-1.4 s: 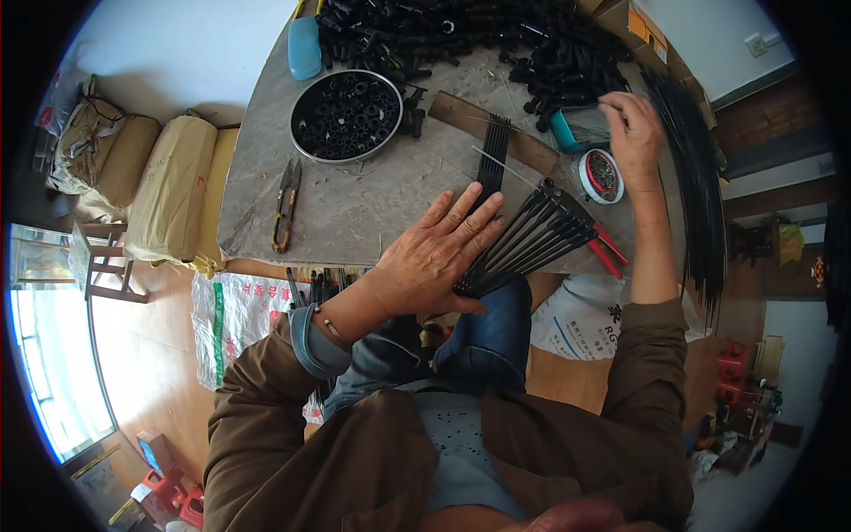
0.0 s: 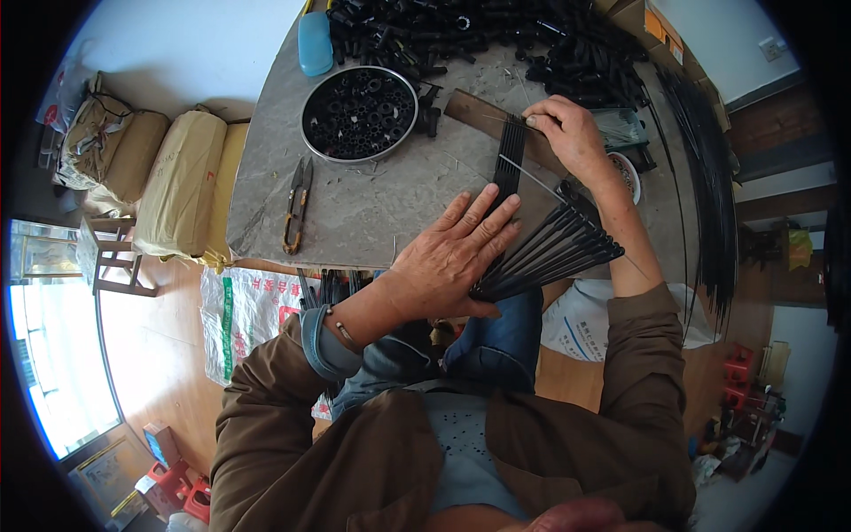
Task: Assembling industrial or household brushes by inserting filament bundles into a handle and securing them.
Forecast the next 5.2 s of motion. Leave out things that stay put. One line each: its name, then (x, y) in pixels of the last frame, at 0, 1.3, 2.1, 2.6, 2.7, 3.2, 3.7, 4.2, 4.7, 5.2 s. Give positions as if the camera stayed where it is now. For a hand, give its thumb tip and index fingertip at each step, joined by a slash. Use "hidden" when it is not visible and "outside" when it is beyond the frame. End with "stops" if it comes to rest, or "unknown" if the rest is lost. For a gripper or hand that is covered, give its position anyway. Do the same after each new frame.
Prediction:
bundle of long black rods: (519, 239) (514, 225) (485, 356) (489, 334) (504, 298) (461, 309) (486, 333) (505, 399) (496, 393) (500, 382)
thin metal wire pin: (509, 120) hidden hidden hidden hidden hidden (516, 316) (520, 313) (524, 310) hidden
left hand: (494, 313)/(515, 228) (495, 302)/(517, 214) (441, 392)/(441, 374) (463, 360)/(468, 356) (502, 325)/(505, 321) (467, 340)/(476, 336) (512, 351)/(518, 342) (519, 349)/(530, 343) (520, 346)/(531, 309) (511, 354)/(534, 320)
right hand: (533, 120)/(531, 114) (537, 136)/(525, 107) (485, 371)/(483, 371) (472, 412)/(457, 390) (472, 407)/(458, 387) (432, 367)/(430, 354) (455, 389)/(448, 377) (674, 516)/(589, 502) (561, 316)/(560, 309) (498, 361)/(487, 345)

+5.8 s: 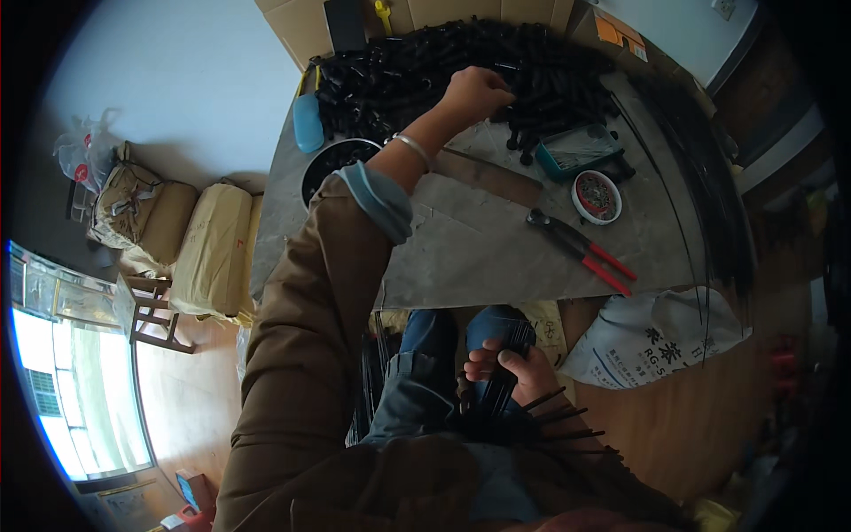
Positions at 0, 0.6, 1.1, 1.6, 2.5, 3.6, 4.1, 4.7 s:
bundle of long black rods: (500, 392) (509, 380) (505, 391) (491, 396) (473, 415) (467, 413) stops
black plastic tube handle: hidden (490, 76) (500, 121) (444, 294) (431, 311) (422, 310) stops
thin metal wire pin: hidden hidden (525, 322) (502, 316) (491, 335) (481, 336) stops
left hand: (516, 100)/(505, 93) (514, 91)/(496, 90) (520, 140)/(508, 130) (471, 301)/(481, 288) (460, 312)/(465, 303) (453, 311)/(457, 308) stops
right hand: (502, 353)/(487, 345) (507, 341)/(493, 336) (506, 348)/(491, 343) (500, 347)/(485, 345) (477, 361)/(463, 359) (470, 360)/(457, 358) stops

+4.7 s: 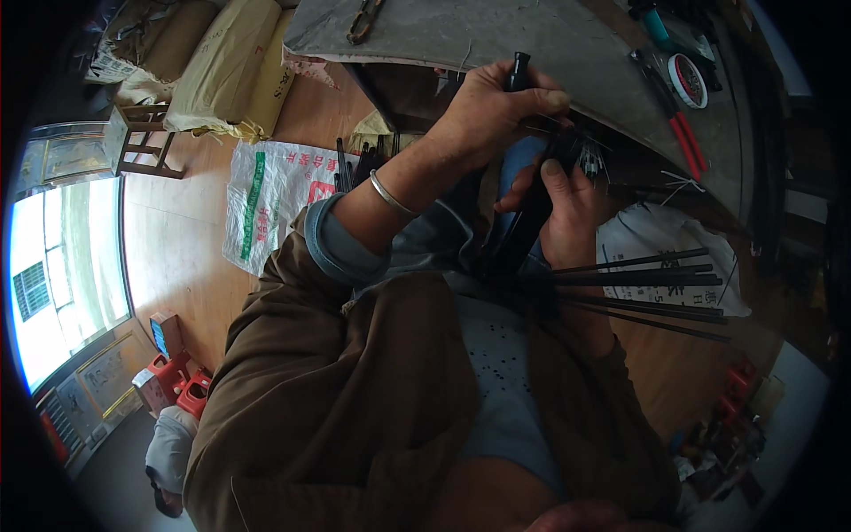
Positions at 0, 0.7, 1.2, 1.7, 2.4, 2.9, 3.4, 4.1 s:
black plastic tube handle: (517, 78) (494, 84) (511, 111) (513, 118) (508, 116) (509, 116) (514, 123) (491, 85)
thin metal wire pin: (574, 133) (577, 133) (581, 136) (575, 131) (570, 132) hidden hidden (557, 133)
left hand: (561, 96)/(558, 97) (535, 86)/(537, 102) (551, 128)/(546, 130) (548, 134)/(544, 123) (551, 139)/(547, 122) (553, 138)/(554, 127) (552, 140)/(558, 131) (521, 57)/(548, 88)
right hand: (553, 157)/(532, 158) (558, 157)/(542, 155) (558, 158)/(538, 155) (555, 156)/(536, 152) (536, 167)/(536, 163) (540, 167)/(523, 171) (544, 169)/(519, 177) (552, 159)/(557, 135)

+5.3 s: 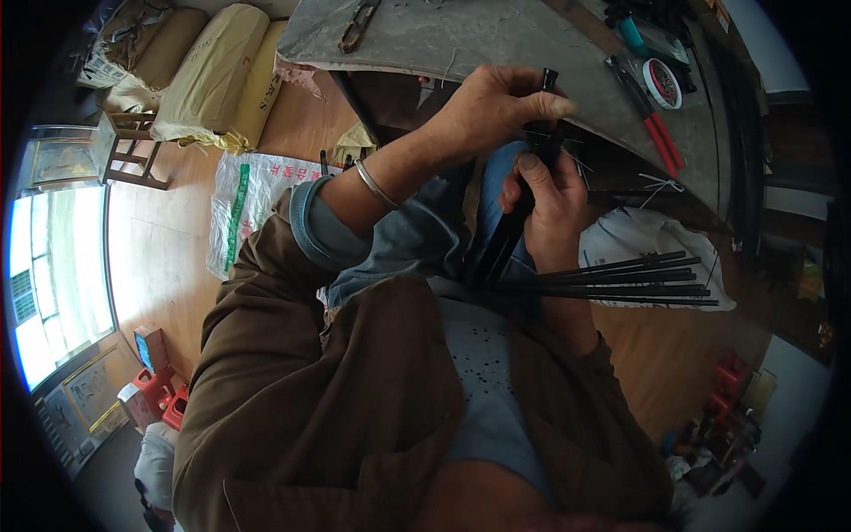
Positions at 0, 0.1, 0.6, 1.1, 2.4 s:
left hand: (568, 108)/(562, 105) (563, 103)/(561, 108) (562, 98)/(562, 109) (566, 102)/(560, 109) (540, 143)/(529, 120)

